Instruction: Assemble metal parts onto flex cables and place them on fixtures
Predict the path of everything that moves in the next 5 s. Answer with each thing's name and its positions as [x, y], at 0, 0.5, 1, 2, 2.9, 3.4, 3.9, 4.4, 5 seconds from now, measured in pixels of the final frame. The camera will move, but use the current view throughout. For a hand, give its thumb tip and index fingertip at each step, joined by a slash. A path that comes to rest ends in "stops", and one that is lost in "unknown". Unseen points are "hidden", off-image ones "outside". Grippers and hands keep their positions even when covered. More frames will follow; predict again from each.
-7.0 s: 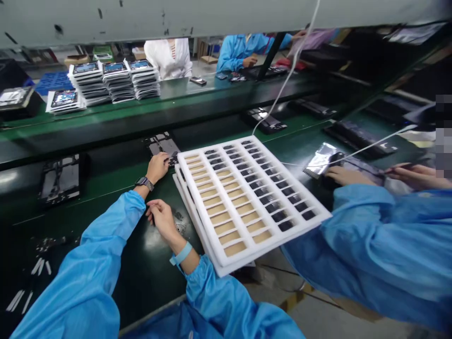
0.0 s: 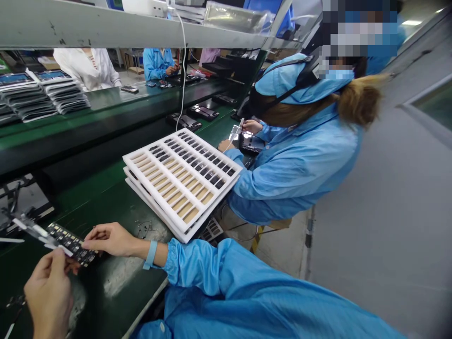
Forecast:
bunch of flex cables with circuit boards: [60, 240] [64, 237] [77, 242] [88, 240] [93, 240] [103, 235] [92, 250] [97, 246] [100, 249]
left hand: [100, 263]/[97, 256] [68, 243]/[73, 248] [71, 251]/[77, 256] [80, 250]/[88, 253] [84, 251]/[91, 251] [87, 258]/[83, 266] [77, 248]/[86, 254] [81, 251]/[94, 255] [82, 252]/[97, 255]
right hand: [72, 252]/[86, 244] [82, 249]/[84, 251] [75, 275]/[92, 274] [88, 258]/[100, 261] [88, 253]/[99, 253] [100, 230]/[113, 231] [87, 250]/[98, 259] [86, 264]/[103, 264] [87, 263]/[103, 263]

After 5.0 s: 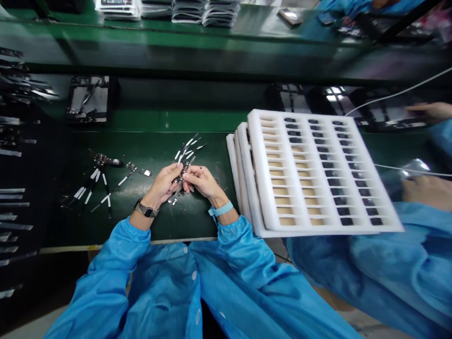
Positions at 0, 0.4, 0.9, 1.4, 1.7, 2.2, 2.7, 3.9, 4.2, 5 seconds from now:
bunch of flex cables with circuit boards: [182, 169] [180, 170] [179, 168] [176, 174] [177, 173] [177, 177] [173, 182] stops
black flex cable with small circuit board: hidden hidden hidden hidden hidden hidden [168, 168] [159, 125] [160, 158] [159, 162]
left hand: [186, 165]/[184, 173] [186, 162]/[180, 170] [185, 161]/[181, 167] [176, 172]/[169, 170] [178, 161]/[174, 169] [185, 167]/[178, 175] [167, 158]/[166, 171] [162, 152]/[152, 151] [159, 152]/[152, 151] [162, 162]/[165, 155]
right hand: [182, 175]/[185, 182] [182, 176]/[183, 182] [182, 174]/[185, 182] [201, 155]/[203, 167] [180, 175]/[191, 184] [184, 173]/[187, 180] [139, 319]/outside [205, 174]/[194, 166] [206, 173]/[206, 169] [183, 168]/[184, 169]

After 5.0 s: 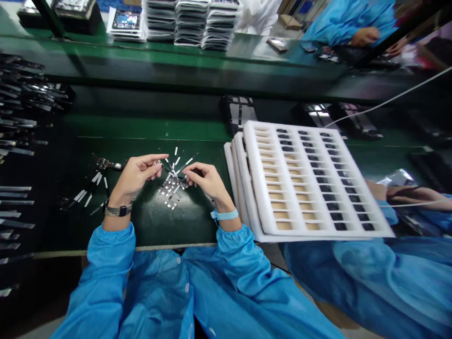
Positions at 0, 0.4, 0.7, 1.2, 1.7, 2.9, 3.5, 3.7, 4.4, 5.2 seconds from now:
black flex cable with small circuit board: [161, 166] [177, 178] [177, 180] [176, 181] [176, 181] [177, 181] [179, 183] [178, 183] [225, 99] [200, 112]
left hand: [164, 166]/[167, 160] [179, 177]/[178, 177] [180, 176]/[177, 175] [180, 177]/[176, 177] [179, 178]/[177, 179] [178, 178]/[177, 181] [184, 183]/[178, 183] [182, 181]/[176, 181] [199, 79]/[200, 79] [170, 174]/[167, 171]
right hand: [184, 172]/[185, 174] [182, 176]/[183, 178] [180, 176]/[182, 178] [177, 179]/[180, 181] [176, 180]/[181, 184] [176, 181]/[181, 184] [179, 185]/[181, 187] [179, 184]/[179, 186] [198, 162]/[196, 162] [197, 164]/[199, 161]

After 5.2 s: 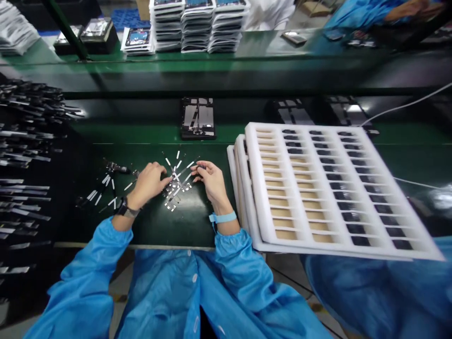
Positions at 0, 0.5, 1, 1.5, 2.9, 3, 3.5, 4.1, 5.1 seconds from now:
black flex cable with small circuit board: hidden [171, 174] [144, 151] [151, 143] [171, 187] [170, 187] [171, 185] [172, 183] [258, 100]
left hand: [172, 177]/[169, 174] [184, 184]/[185, 186] [137, 141]/[140, 149] [146, 150]/[151, 154] [179, 185]/[180, 187] [179, 185]/[180, 187] [181, 186]/[180, 186] [172, 178]/[171, 176] [242, 122]/[244, 124]
right hand: [196, 167]/[199, 164] [193, 167]/[194, 167] [193, 165]/[194, 166] [192, 168]/[194, 170] [178, 190]/[181, 193] [178, 190]/[181, 192] [178, 190]/[181, 191] [179, 185]/[178, 184] [212, 156]/[212, 159]

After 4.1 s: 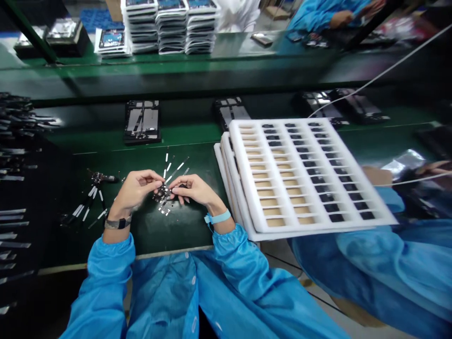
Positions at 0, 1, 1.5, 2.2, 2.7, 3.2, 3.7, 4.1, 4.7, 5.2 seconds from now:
black flex cable with small circuit board: [165, 189] [237, 100] [212, 123] stops
black flex cable with small circuit board: hidden hidden hidden [165, 176] [171, 176] [174, 176] [175, 181] [164, 183] [166, 195] [174, 204]
left hand: [164, 183]/[162, 181] [225, 122]/[227, 123] [168, 155]/[167, 150] [165, 190]/[164, 184] [170, 189]/[170, 184] [172, 190]/[169, 188] [170, 189]/[170, 187] [164, 180]/[163, 179] [158, 181]/[157, 179] [175, 185]/[172, 190]
right hand: [171, 190]/[170, 189] [200, 157]/[200, 159] [198, 161]/[198, 162] [188, 168]/[189, 166] [185, 169]/[186, 168] [184, 168]/[186, 170] [179, 172]/[183, 174] [178, 177]/[181, 180] [177, 182]/[180, 185] [173, 186]/[173, 188]

